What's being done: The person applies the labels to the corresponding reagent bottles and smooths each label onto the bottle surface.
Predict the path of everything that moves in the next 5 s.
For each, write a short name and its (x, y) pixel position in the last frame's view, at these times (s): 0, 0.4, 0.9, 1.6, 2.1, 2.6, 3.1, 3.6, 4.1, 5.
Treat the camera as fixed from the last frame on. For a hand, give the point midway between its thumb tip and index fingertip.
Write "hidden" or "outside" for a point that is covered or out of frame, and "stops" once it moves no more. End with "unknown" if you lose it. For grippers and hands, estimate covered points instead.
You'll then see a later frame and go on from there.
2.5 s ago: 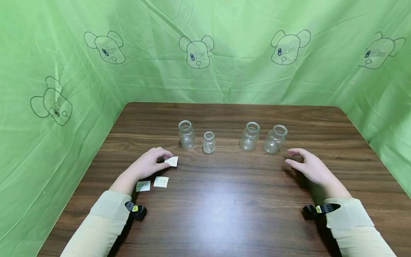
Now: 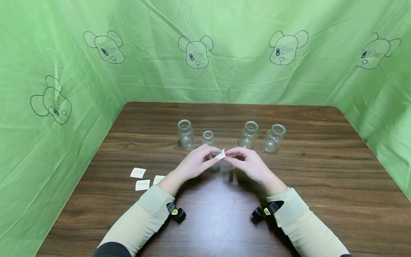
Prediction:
white sticker label: (221, 154) (223, 156) (225, 156) (224, 159) (221, 157) (217, 157) (210, 154) (202, 152) (199, 151) (205, 152)
pale label backing paper: hidden hidden hidden hidden (225, 157) (229, 158) (249, 161) (265, 166) stops
left hand: (219, 157) (222, 159) (223, 159) (222, 159) (215, 159) (209, 158) (203, 155) (194, 154) (191, 152) (197, 153)
right hand: (225, 158) (226, 158) (226, 159) (225, 161) (230, 161) (237, 161) (256, 164) (276, 168) (277, 166) (215, 159)

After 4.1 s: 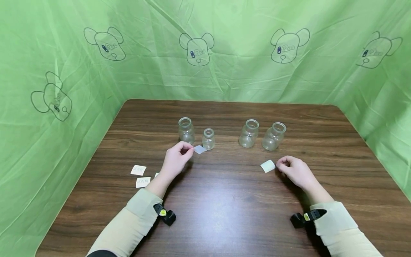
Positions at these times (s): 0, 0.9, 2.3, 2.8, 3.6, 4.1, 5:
white sticker label: (200, 149) (205, 150) (199, 149) (192, 145) (185, 142) stops
left hand: (191, 149) (198, 151) (193, 147) (184, 145) (177, 140) stops
right hand: (278, 164) (216, 157) (203, 152) (195, 150) (189, 145) stops

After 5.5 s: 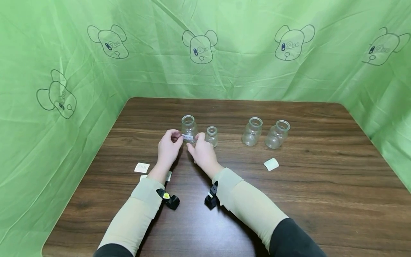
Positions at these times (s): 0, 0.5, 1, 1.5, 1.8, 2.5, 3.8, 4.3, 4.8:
left hand: (179, 134) (181, 129) (180, 132) (177, 133) (179, 135) (177, 134) (169, 157) (166, 171) (168, 174)
right hand: (191, 139) (189, 129) (190, 130) (190, 133) (187, 134) (189, 133) (195, 152) (200, 153) (200, 153)

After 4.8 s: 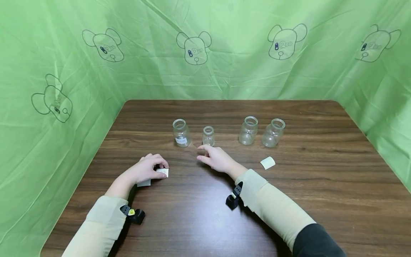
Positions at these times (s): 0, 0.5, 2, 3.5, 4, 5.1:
white sticker label: (164, 173) (169, 165) (197, 150) (202, 149) (200, 147) (197, 146)
pale label backing paper: hidden hidden hidden (205, 149) (210, 147) (255, 154)
left hand: (165, 174) (168, 166) (196, 151) (197, 150) (193, 148) (190, 147)
right hand: (196, 153) (195, 155) (195, 153) (207, 151) (216, 149) (264, 156)

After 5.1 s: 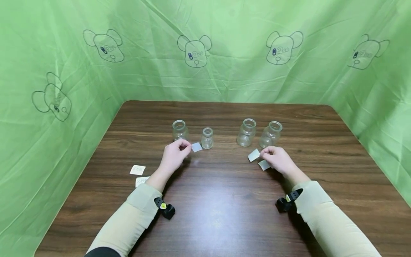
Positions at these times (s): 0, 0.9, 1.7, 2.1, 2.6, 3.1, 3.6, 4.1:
white sticker label: (196, 147) (199, 147) (206, 147) (210, 149) (209, 147) stops
pale label backing paper: (254, 155) (267, 160) stops
left hand: (189, 147) (192, 147) (198, 147) (205, 150) (207, 150) (199, 146) stops
right hand: (262, 157) (277, 161) (230, 151) (211, 149) stops

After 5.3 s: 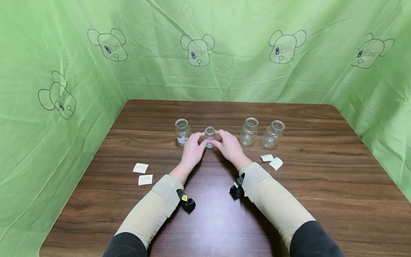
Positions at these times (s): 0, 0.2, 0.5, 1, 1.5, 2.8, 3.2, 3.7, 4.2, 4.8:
left hand: (205, 137) (205, 138) (204, 138) (203, 139) (205, 140) (201, 138) (204, 138) (204, 137) (203, 137) (196, 143)
right hand: (212, 138) (213, 138) (213, 138) (216, 138) (212, 140) (213, 139) (213, 138) (213, 138) (216, 136) (222, 142)

